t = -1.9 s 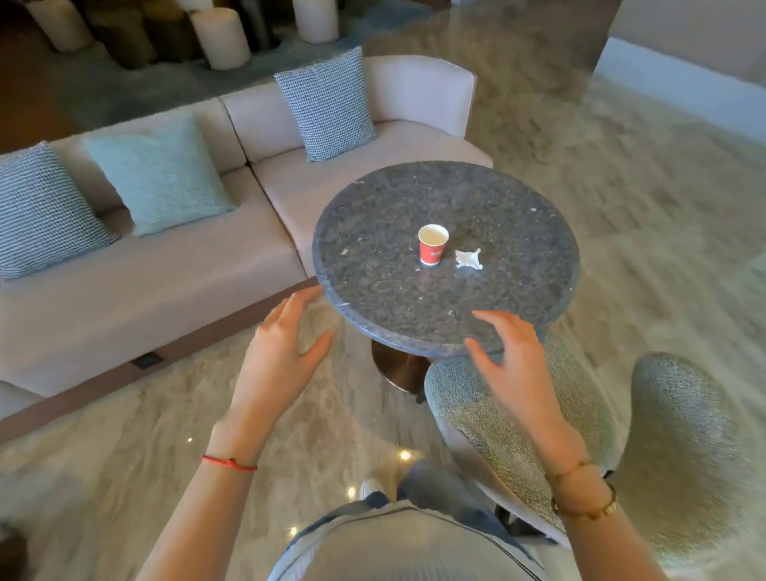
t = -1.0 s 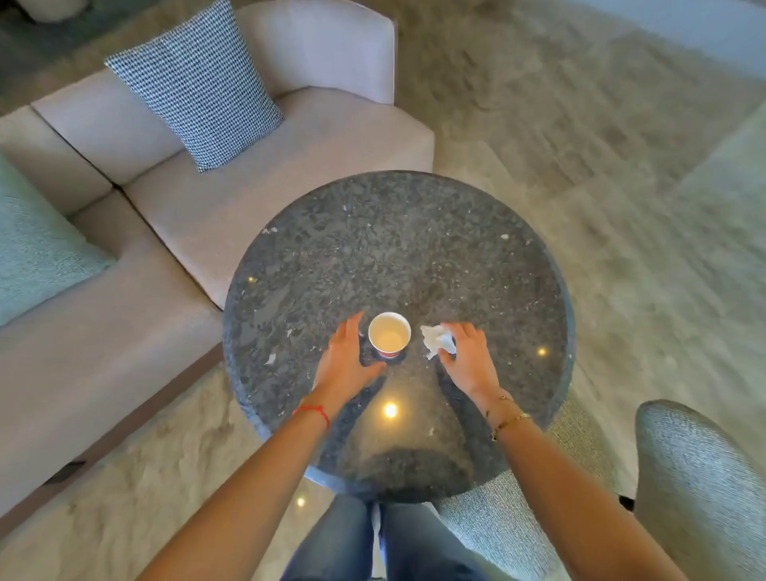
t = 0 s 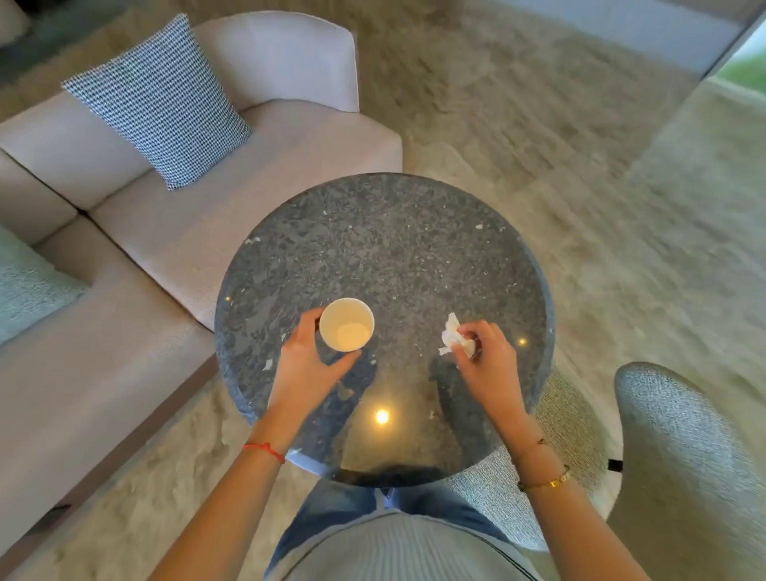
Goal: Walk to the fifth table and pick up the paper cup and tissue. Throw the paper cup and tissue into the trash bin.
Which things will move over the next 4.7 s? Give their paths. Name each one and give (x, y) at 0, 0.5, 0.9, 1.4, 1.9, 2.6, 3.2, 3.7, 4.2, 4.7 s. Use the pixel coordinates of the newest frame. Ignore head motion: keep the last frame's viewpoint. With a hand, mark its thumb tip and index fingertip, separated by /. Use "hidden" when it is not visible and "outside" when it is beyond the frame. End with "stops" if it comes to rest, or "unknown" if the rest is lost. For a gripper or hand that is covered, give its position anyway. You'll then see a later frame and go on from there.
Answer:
red paper cup: (346, 326) (343, 454) outside outside outside hidden hidden outside hidden hidden
crumpled white tissue: (456, 338) (533, 553) outside outside hidden hidden hidden outside hidden hidden
left hand: (359, 354)/(328, 314) (349, 512)/(323, 449) outside outside unknown
right hand: (455, 344)/(460, 334) (524, 562)/(541, 556) outside outside unknown

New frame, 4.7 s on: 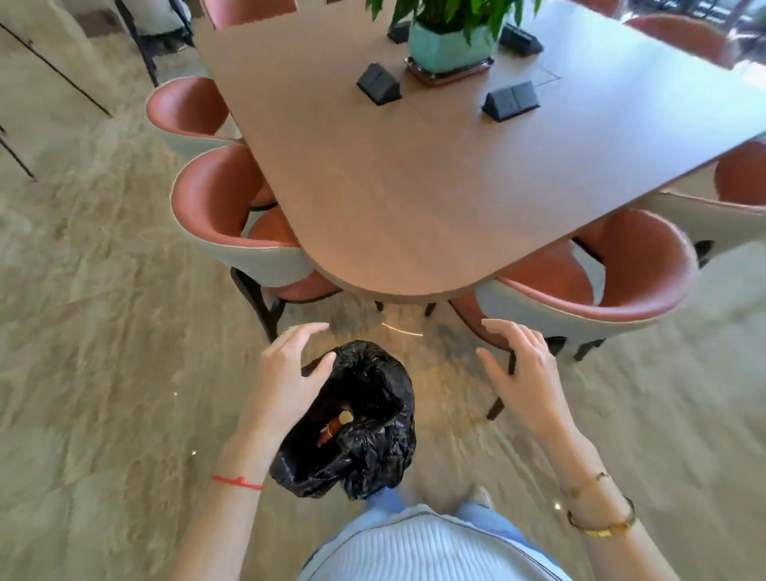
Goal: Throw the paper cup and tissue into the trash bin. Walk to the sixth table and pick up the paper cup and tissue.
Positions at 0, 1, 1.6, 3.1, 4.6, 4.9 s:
left hand: (333, 355)/(327, 326) outside outside outside outside outside
right hand: (479, 353)/(482, 326) outside outside outside outside outside

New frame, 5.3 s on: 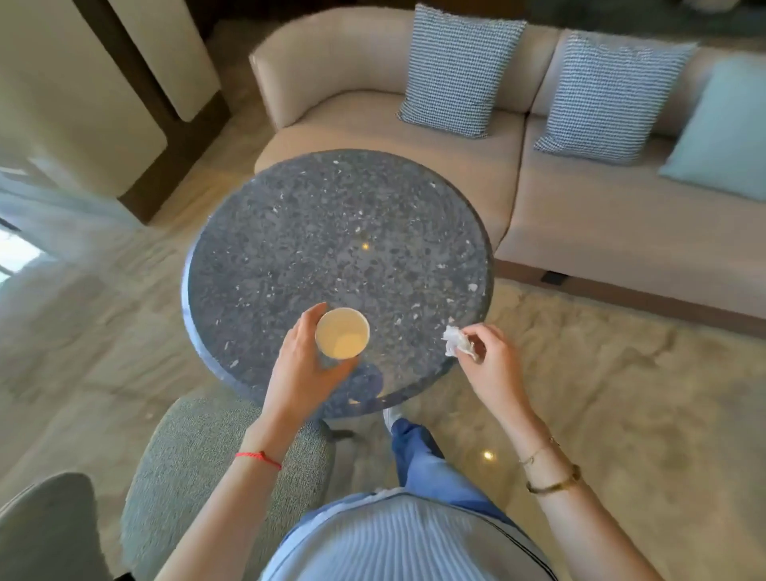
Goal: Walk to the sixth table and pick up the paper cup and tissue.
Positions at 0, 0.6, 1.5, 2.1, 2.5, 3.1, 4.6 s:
red paper cup: (342, 334) outside hidden hidden hidden hidden hidden
crumpled white tissue: (458, 341) outside hidden hidden hidden hidden hidden
left hand: (358, 360)/(328, 309) outside/(615, 572) unknown
right hand: (458, 350)/(460, 343) outside unknown

